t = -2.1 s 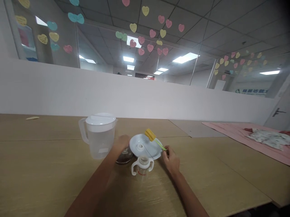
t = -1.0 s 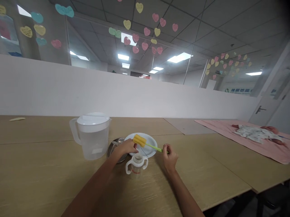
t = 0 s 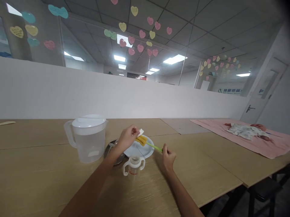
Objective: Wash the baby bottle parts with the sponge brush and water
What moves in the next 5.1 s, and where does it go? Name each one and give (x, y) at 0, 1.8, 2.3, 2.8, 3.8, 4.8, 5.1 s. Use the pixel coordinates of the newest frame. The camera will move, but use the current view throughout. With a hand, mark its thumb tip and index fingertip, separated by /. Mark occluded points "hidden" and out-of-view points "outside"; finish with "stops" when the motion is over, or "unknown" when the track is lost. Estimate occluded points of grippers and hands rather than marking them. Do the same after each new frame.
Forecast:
yellow sponge brush with green handle: (148, 143) (151, 138) (156, 134) (158, 132) (148, 144) (147, 148) (146, 147)
clear baby bottle with white handles: (134, 166) (134, 166) (141, 163) (139, 135) (128, 133) (131, 139) (131, 139)
white bottle collar ring: (140, 132) hidden (119, 155) stops
left hand: (138, 132)/(137, 133) (140, 160)/(141, 152) (142, 170)/(148, 148) (144, 141)/(142, 124) (131, 137)/(142, 129) (138, 141)/(141, 145) (138, 142)/(141, 145)

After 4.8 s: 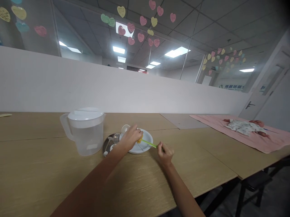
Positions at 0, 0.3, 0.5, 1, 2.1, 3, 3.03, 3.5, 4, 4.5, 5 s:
yellow sponge brush with green handle: (145, 142) (145, 141) (145, 143) (143, 140) (150, 134) (157, 135) (155, 136) (153, 137) (150, 138) (153, 141) (150, 132)
clear baby bottle with white handles: (129, 133) (129, 133) (134, 137) (129, 132) (118, 126) (129, 127) (130, 127) (151, 161) (146, 162) stops
left hand: (136, 135)/(139, 139) (137, 136)/(139, 139) (139, 140)/(144, 142) (135, 136)/(141, 137) (124, 130)/(130, 130) (133, 130)/(135, 119) (134, 130)/(135, 118) (156, 164)/(163, 153) (149, 167)/(157, 153) (111, 141)/(114, 138) (112, 142)/(109, 148)
right hand: (160, 143)/(160, 152) (160, 143)/(160, 152) (159, 144)/(159, 153) (158, 143)/(158, 152) (165, 140)/(164, 150) (164, 139)/(160, 146) (163, 140)/(159, 146) (153, 150)/(154, 150) (153, 148)/(153, 151) (157, 139)/(155, 140) (152, 143)/(142, 145)

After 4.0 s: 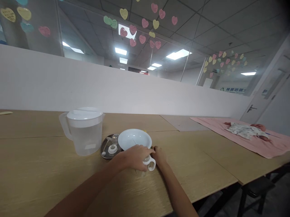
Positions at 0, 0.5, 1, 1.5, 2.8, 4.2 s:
yellow sponge brush with green handle: (150, 140) (152, 143) (149, 133) stops
clear silicone bottle nipple: (109, 140) (111, 139) (110, 140) (116, 134) (132, 149) (128, 147)
thin wire straw brush: (135, 142) (135, 142) (135, 142) (135, 142) hidden (126, 139)
left hand: (147, 170)/(156, 155) (110, 141)/(113, 139) (111, 143)/(108, 149) (111, 136)/(113, 137) (131, 151)/(134, 152) (127, 149)/(130, 149)
right hand: (152, 149)/(152, 152) (156, 141)/(154, 141) (151, 145)/(141, 147) (148, 145)/(138, 151) (159, 139)/(160, 137) (124, 122)/(131, 134)

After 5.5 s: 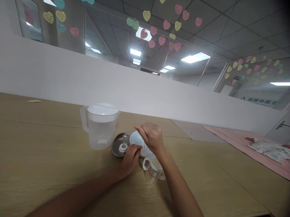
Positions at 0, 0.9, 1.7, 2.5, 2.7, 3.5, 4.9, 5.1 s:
right hand: (136, 127)/(143, 137) (141, 126)/(143, 139) (146, 122)/(149, 135) (134, 127)/(140, 138) (134, 127)/(139, 138) (132, 128)/(137, 138) (131, 128)/(136, 139) (130, 128)/(136, 139)

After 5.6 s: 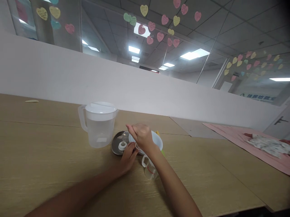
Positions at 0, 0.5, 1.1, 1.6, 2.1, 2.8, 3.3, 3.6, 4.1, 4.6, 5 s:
right hand: (127, 126)/(134, 137) (126, 127)/(133, 136) (126, 128)/(132, 136) (126, 129)/(131, 135) (127, 132)/(129, 135) (123, 134)/(130, 139) (124, 133)/(130, 138) (123, 134)/(130, 140) (125, 135)/(131, 139) (129, 140)/(133, 143) (132, 140)/(134, 142)

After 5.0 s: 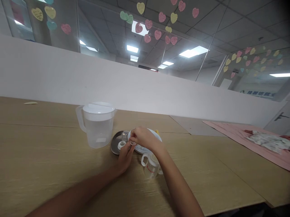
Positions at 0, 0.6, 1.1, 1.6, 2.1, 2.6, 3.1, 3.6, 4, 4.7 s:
right hand: (132, 139)/(133, 142) (131, 140)/(132, 141) (130, 140)/(132, 141) (133, 137)/(133, 141) (134, 136)/(132, 135) (128, 131)/(130, 131) (131, 134)/(133, 136) (132, 134)/(132, 134) (131, 132)/(132, 132) (131, 135)/(132, 138)

